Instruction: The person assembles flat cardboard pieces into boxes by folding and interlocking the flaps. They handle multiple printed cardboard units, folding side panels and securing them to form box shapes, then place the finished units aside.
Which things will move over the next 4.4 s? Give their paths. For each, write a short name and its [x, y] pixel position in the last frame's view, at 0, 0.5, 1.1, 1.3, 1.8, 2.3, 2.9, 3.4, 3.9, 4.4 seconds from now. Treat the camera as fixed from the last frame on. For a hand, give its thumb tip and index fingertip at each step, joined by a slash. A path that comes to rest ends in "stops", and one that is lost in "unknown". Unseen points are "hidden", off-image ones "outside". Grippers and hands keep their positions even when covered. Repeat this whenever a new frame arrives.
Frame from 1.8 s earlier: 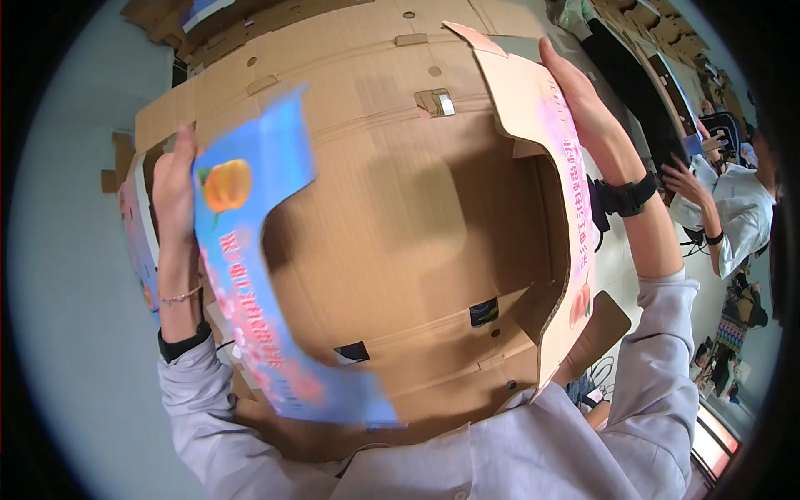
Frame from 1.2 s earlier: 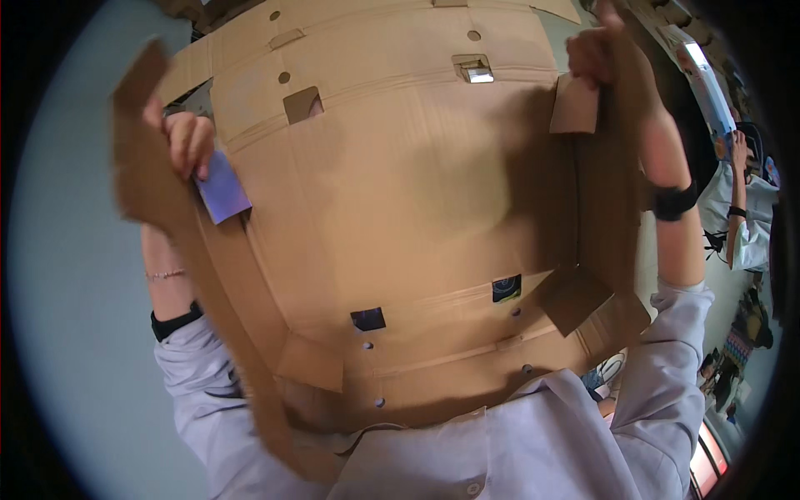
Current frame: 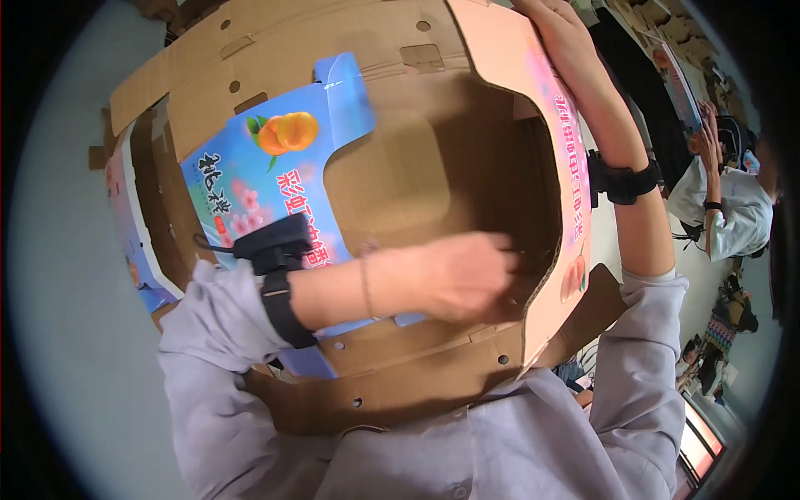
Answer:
printed cardboard peach box blank: [388, 200] [393, 195] [358, 208] [368, 205] [357, 199] [373, 200] [373, 207] [374, 201] [376, 202] [376, 192]
left hand: [496, 303]/[499, 290] [504, 341]/[535, 300] [79, 300]/[84, 277] [103, 234]/[117, 209] [145, 141]/[190, 148] [270, 101]/[260, 123] [258, 278]/[248, 249] [270, 271]/[255, 248] [270, 267]/[259, 245] [165, 119]/[166, 97]
right hand: outside/[507, 35] outside/[507, 46] outside/[536, 42] [547, 25]/[535, 59] [550, 46]/[530, 77] [449, 65]/[482, 86] [524, 203]/[520, 186] [508, 207]/[500, 179] [513, 213]/[505, 195] [566, 59]/[533, 46]

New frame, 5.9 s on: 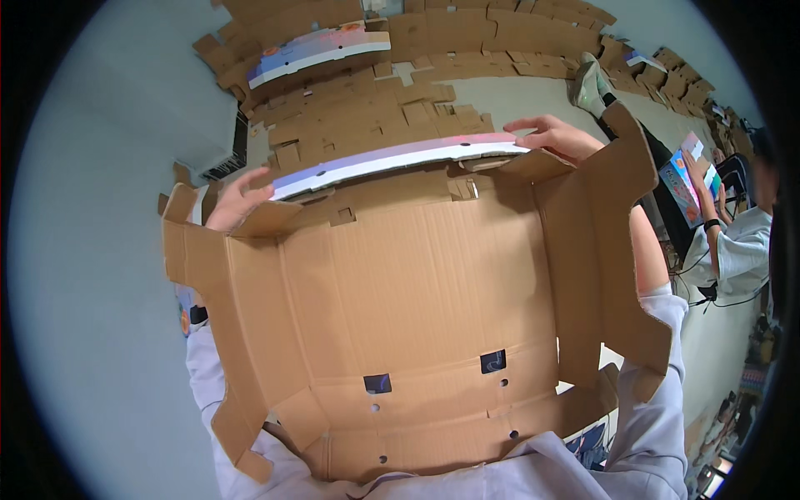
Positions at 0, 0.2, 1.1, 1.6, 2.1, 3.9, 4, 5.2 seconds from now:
printed cardboard peach box blank: [419, 287] [422, 288] [431, 276] [435, 264] [432, 271] [437, 253] [438, 255] [586, 216]
left hand: [274, 187]/[271, 170] [288, 216]/[293, 214] [279, 219]/[287, 187] [331, 179]/[351, 194] [334, 246]/[347, 230] [218, 417]/[225, 400] [224, 415]/[231, 402] [450, 252]/[454, 239]
right hand: [519, 143]/[511, 129] [515, 164]/[509, 153] [538, 173]/[518, 154] [513, 192]/[502, 180] [498, 209]/[474, 182] [624, 316]/[613, 317] [616, 314]/[606, 317] [573, 323]/[569, 322]

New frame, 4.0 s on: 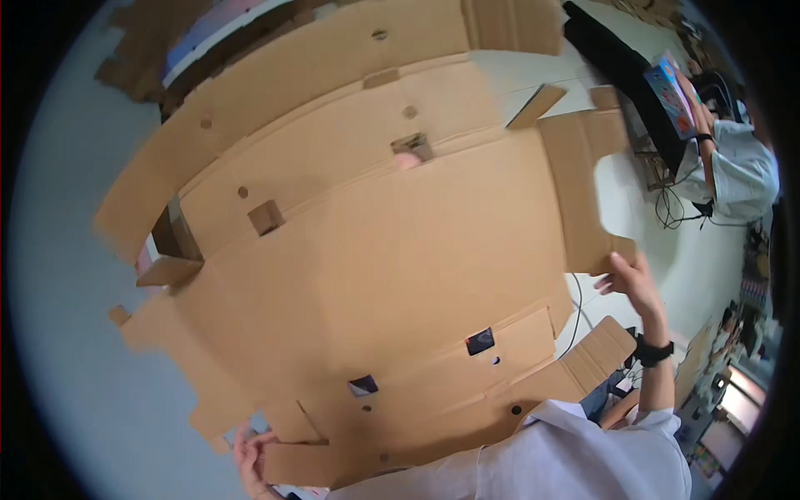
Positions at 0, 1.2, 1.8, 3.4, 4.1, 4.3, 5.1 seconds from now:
printed cardboard peach box blank: [378, 266] [580, 180] stops
printed cardboard peach box blank: [220, 136] [220, 136] [220, 136] [253, 178] [369, 208] [365, 192] [341, 188]
left hand: [239, 441]/[243, 421] [404, 229]/[405, 212] [413, 224]/[413, 209] [198, 365]/[179, 302] [359, 382]/[273, 356] [336, 363]/[284, 340] [290, 329]/[279, 314]
right hand: [614, 255]/[603, 256] [564, 248]/[560, 248] [576, 231]/[564, 236] [589, 147]/[616, 88] [611, 337]/[606, 238] [522, 287]/[519, 236] [480, 285]/[480, 194]

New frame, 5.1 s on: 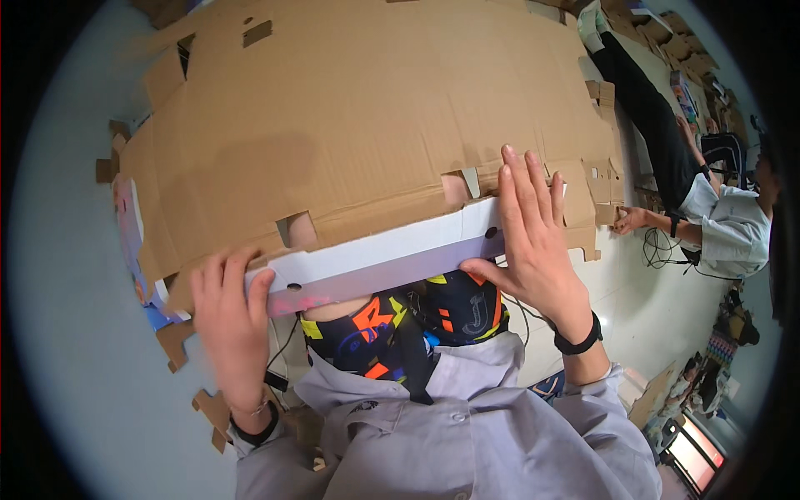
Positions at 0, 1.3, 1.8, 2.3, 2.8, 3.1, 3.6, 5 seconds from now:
printed cardboard peach box blank: [356, 125] [349, 155] [356, 187] [347, 165] [359, 229] [365, 216] [380, 247] [348, 188]
left hand: [260, 276]/[253, 258] [354, 287]/[290, 278] [359, 330]/[312, 317] [312, 179]/[300, 190] [356, 274]/[342, 291] [356, 277]/[337, 280] [275, 471]/[267, 446] [161, 310]/[171, 299]
right hand: [472, 267]/[496, 168] [447, 270]/[502, 214] [447, 307]/[497, 266] [434, 157]/[456, 173] [424, 276]/[449, 285] [430, 273]/[455, 273] [622, 360]/[579, 376] [607, 194]/[617, 174]

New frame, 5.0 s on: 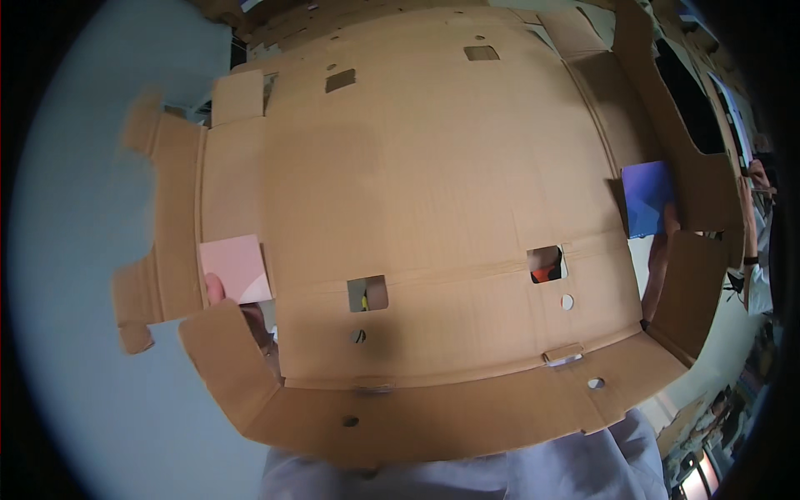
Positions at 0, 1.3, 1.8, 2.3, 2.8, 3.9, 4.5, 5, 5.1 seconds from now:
printed cardboard peach box blank: [425, 169] [437, 168] [443, 160] [449, 163] [443, 172] [466, 215] [467, 211] [463, 212] [464, 228]
left hand: [208, 282]/[221, 272] [281, 259]/[272, 236] [261, 260]/[261, 231] [257, 278]/[257, 248] [233, 96]/[264, 90] [351, 114]/[342, 140] [292, 160]/[327, 149] [341, 160]/[314, 152] [333, 176]/[317, 161]
right hand: [669, 201]/[678, 181] [611, 219]/[605, 205] [624, 207]/[606, 194] [657, 221]/[640, 179] [603, 45]/[577, 51] [571, 84]/[564, 101] [565, 117]/[564, 115] [571, 115]/[568, 109] [577, 129]/[566, 121]

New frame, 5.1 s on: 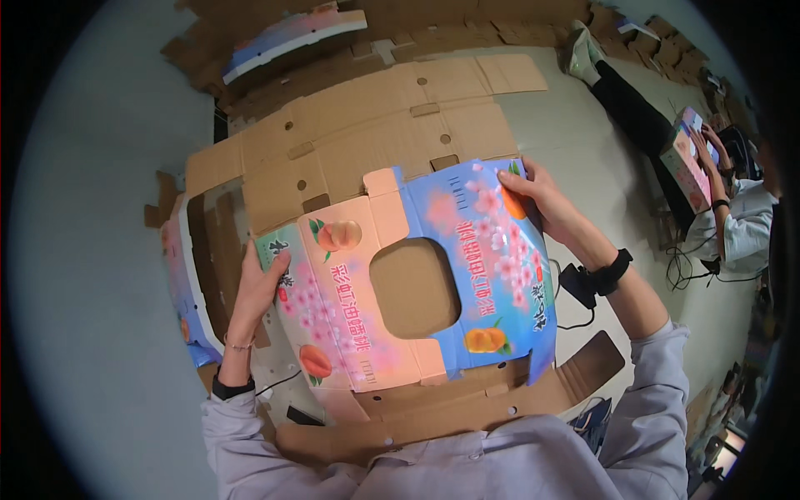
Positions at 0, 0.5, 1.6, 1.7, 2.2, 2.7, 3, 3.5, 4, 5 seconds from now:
printed cardboard peach box blank: [402, 275] [405, 272] [405, 272] [406, 270] [406, 272] [404, 271] [405, 273] [403, 286] [403, 301] [395, 277]
left hand: [287, 239]/[276, 227] [263, 219]/[255, 200] [274, 172]/[277, 171] [281, 179]/[275, 160] [276, 216]/[270, 185] [290, 206]/[308, 178] [293, 179]/[309, 190] [295, 241]/[323, 225] [305, 279]/[319, 227] [253, 447]/[273, 415]
right hand: [493, 166]/[492, 161] [529, 122]/[511, 110] [470, 111]/[461, 107] [470, 124]/[471, 98] [492, 146]/[474, 116] [503, 157]/[483, 145] [468, 131]/[467, 147] [481, 191]/[465, 172] [505, 223]/[468, 178] [613, 327]/[585, 316]

